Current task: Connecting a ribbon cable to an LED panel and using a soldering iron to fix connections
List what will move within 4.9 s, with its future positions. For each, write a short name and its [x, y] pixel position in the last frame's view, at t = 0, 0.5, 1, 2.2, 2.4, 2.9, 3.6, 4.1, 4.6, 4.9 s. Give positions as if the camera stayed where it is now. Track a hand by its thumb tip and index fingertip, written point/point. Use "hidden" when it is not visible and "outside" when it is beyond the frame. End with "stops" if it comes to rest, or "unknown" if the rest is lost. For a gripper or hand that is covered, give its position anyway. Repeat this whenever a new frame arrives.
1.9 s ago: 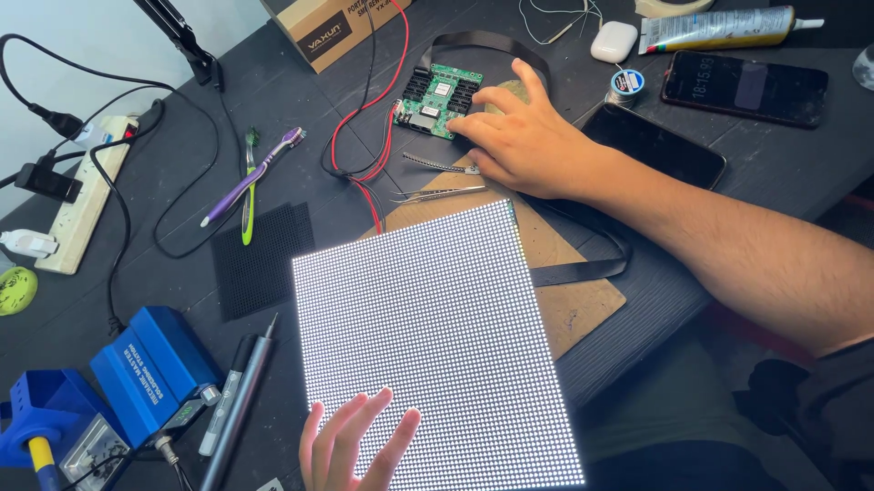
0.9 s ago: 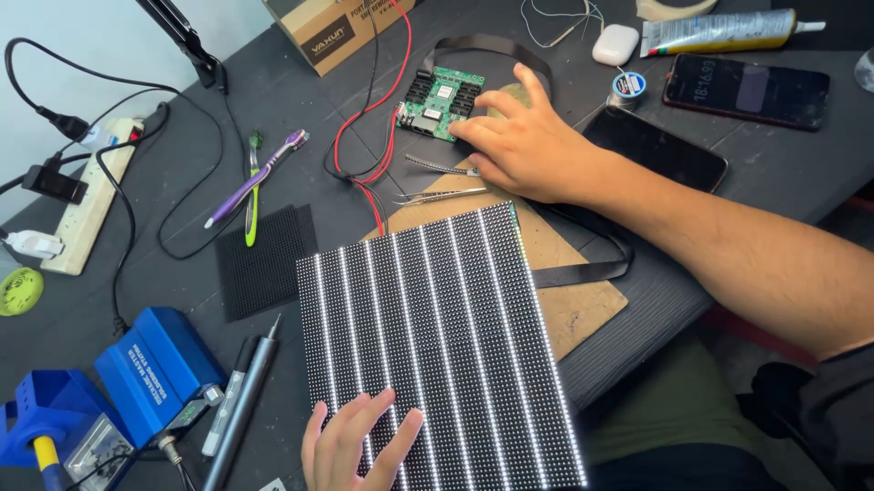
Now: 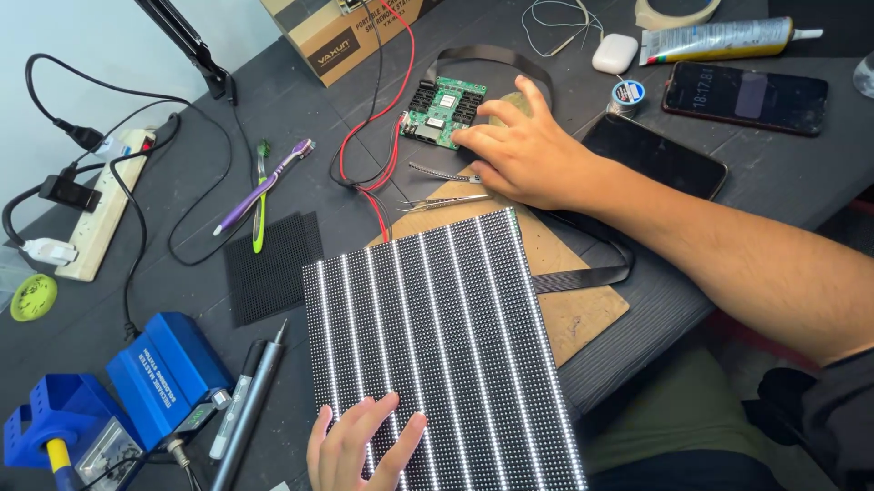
square LED matrix panel: [433, 357] [433, 357] [433, 357] [425, 339] [421, 334] [391, 327] [349, 336] [390, 338] [420, 333] [419, 337]
left hand: outside/[424, 412] outside/[423, 412] [407, 427]/[419, 408] [440, 473]/[426, 418] [445, 476]/[434, 423] outside/[367, 442] [359, 459]/[330, 444] [382, 465]/[373, 435] [431, 488]/[420, 428] outside/[415, 434]
right hand: [475, 168]/[458, 136] [474, 169]/[456, 136] [477, 131]/[463, 136] [475, 152]/[452, 220] [477, 135]/[454, 209] [545, 119]/[429, 202] [445, 235]/[406, 281] [440, 306]/[414, 327] [483, 305]/[474, 321] [508, 301]/[513, 317]

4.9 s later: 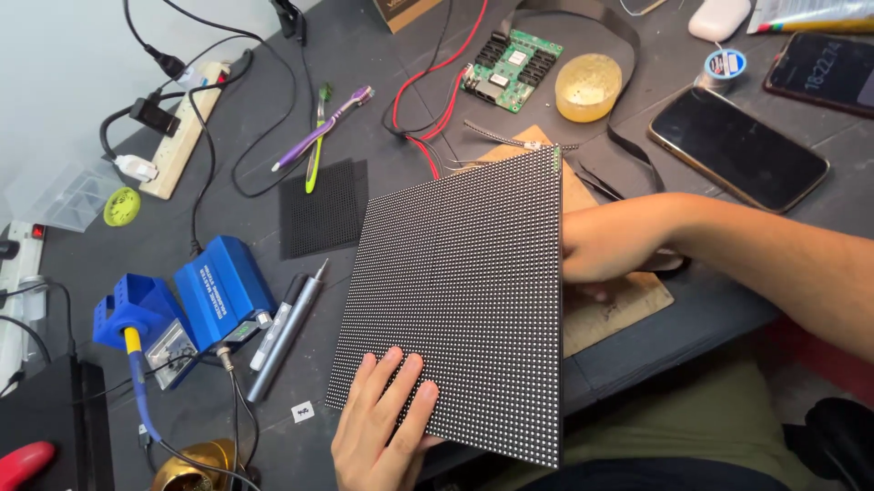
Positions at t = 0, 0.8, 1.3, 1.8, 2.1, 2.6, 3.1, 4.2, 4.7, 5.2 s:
square LED matrix panel: [451, 300] [460, 306] [460, 298] [469, 311] [477, 315] [481, 318] [460, 314] [461, 293] [448, 304] [453, 304]
short strip of LED component tape with white label: [519, 143] [519, 143] [519, 143] [519, 143] [519, 143] [519, 143] [519, 143] [519, 143] [511, 148] [485, 184]
left hand: [434, 446]/[433, 388] [457, 442]/[451, 394] [467, 446]/[464, 395] [464, 461]/[464, 400] [438, 444]/[468, 390] [448, 440]/[473, 386] [436, 440]/[452, 388] [434, 448]/[429, 401] [482, 426]/[456, 370] [434, 255]/[407, 211]
right hand: [546, 279]/[548, 296] [690, 350]/[672, 361] [598, 429]/[540, 450] [578, 455]/[541, 439] [583, 456]/[554, 451] [571, 456]/[552, 454] [558, 445]/[525, 442] [565, 261]/[548, 250] [540, 155]/[523, 153] [522, 152]/[505, 159]

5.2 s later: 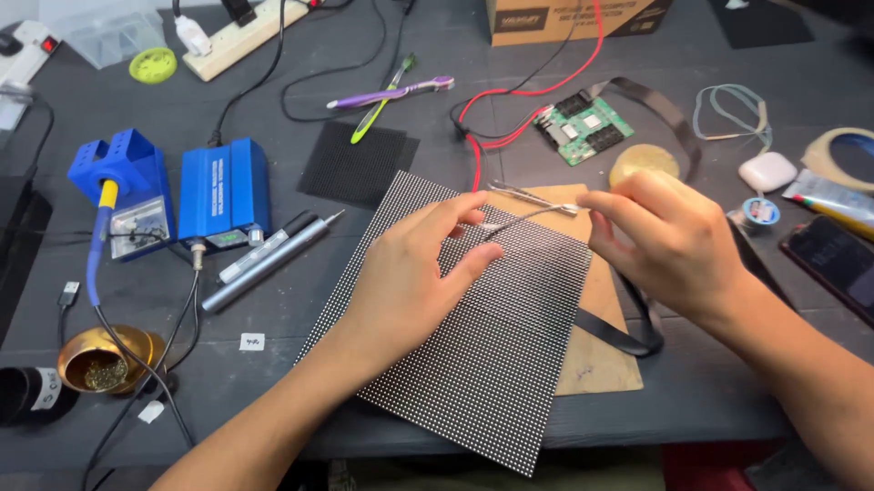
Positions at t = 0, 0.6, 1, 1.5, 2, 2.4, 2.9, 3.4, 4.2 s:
short strip of LED component tape with white label: [533, 214] [528, 279] [538, 295] [534, 299] [530, 298] [533, 292] [543, 289] [518, 282] [598, 185]
left hand: [495, 251]/[488, 200] [497, 264]/[499, 248] [503, 272]/[503, 264] [500, 272]/[507, 267] [517, 286]/[520, 283] [526, 292]/[525, 277] [480, 257]/[479, 241] [481, 272]/[505, 244] [521, 280]/[531, 262]
right hand: [602, 200]/[587, 199] [537, 274]/[535, 247] [538, 287]/[528, 280] [535, 288]/[528, 293] [533, 288]/[522, 287] [535, 281]/[527, 282] [539, 275]/[534, 267] [518, 279]/[510, 256] [620, 160]/[624, 156]

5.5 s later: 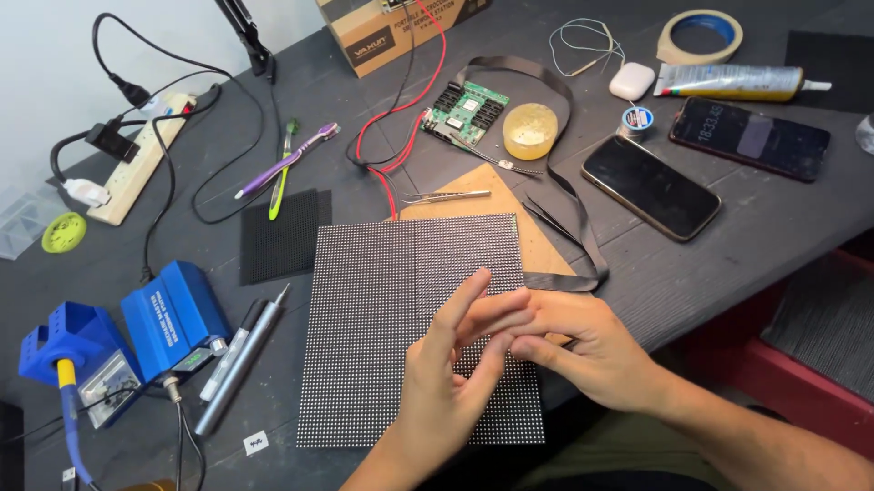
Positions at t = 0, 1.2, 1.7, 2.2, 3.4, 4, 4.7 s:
black curved tweezers: [554, 225] [585, 249] [567, 198] [482, 310] [481, 347] [488, 342] [489, 343]
left hand: [510, 339]/[485, 274] [585, 236]/[583, 232] [558, 180]/[557, 186] [505, 293]/[496, 281] [496, 302]/[493, 301] [499, 307]/[498, 301] [498, 312]/[498, 302]
right hand: [517, 346]/[498, 346] [620, 272]/[623, 273] [614, 270]/[610, 268] [547, 305]/[546, 294] [527, 317]/[526, 299] stops

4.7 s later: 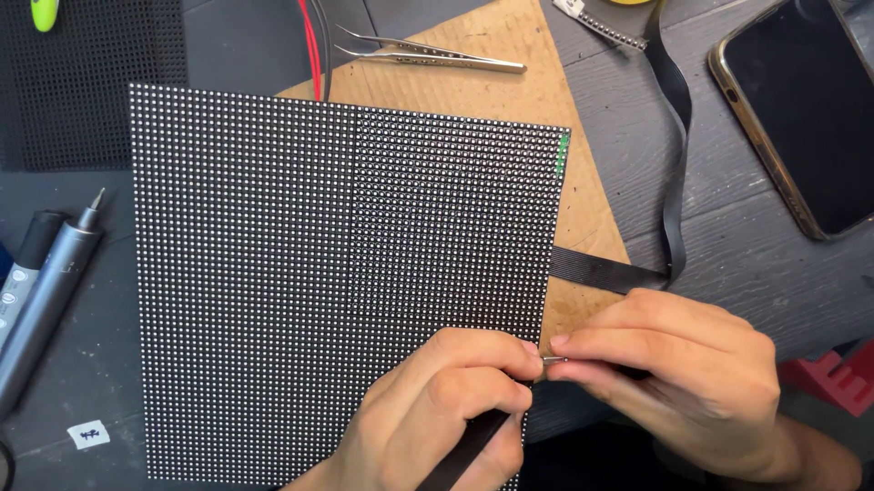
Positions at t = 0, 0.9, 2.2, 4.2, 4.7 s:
black curved tweezers: [478, 434] [468, 434] [475, 436] hidden [108, 349]

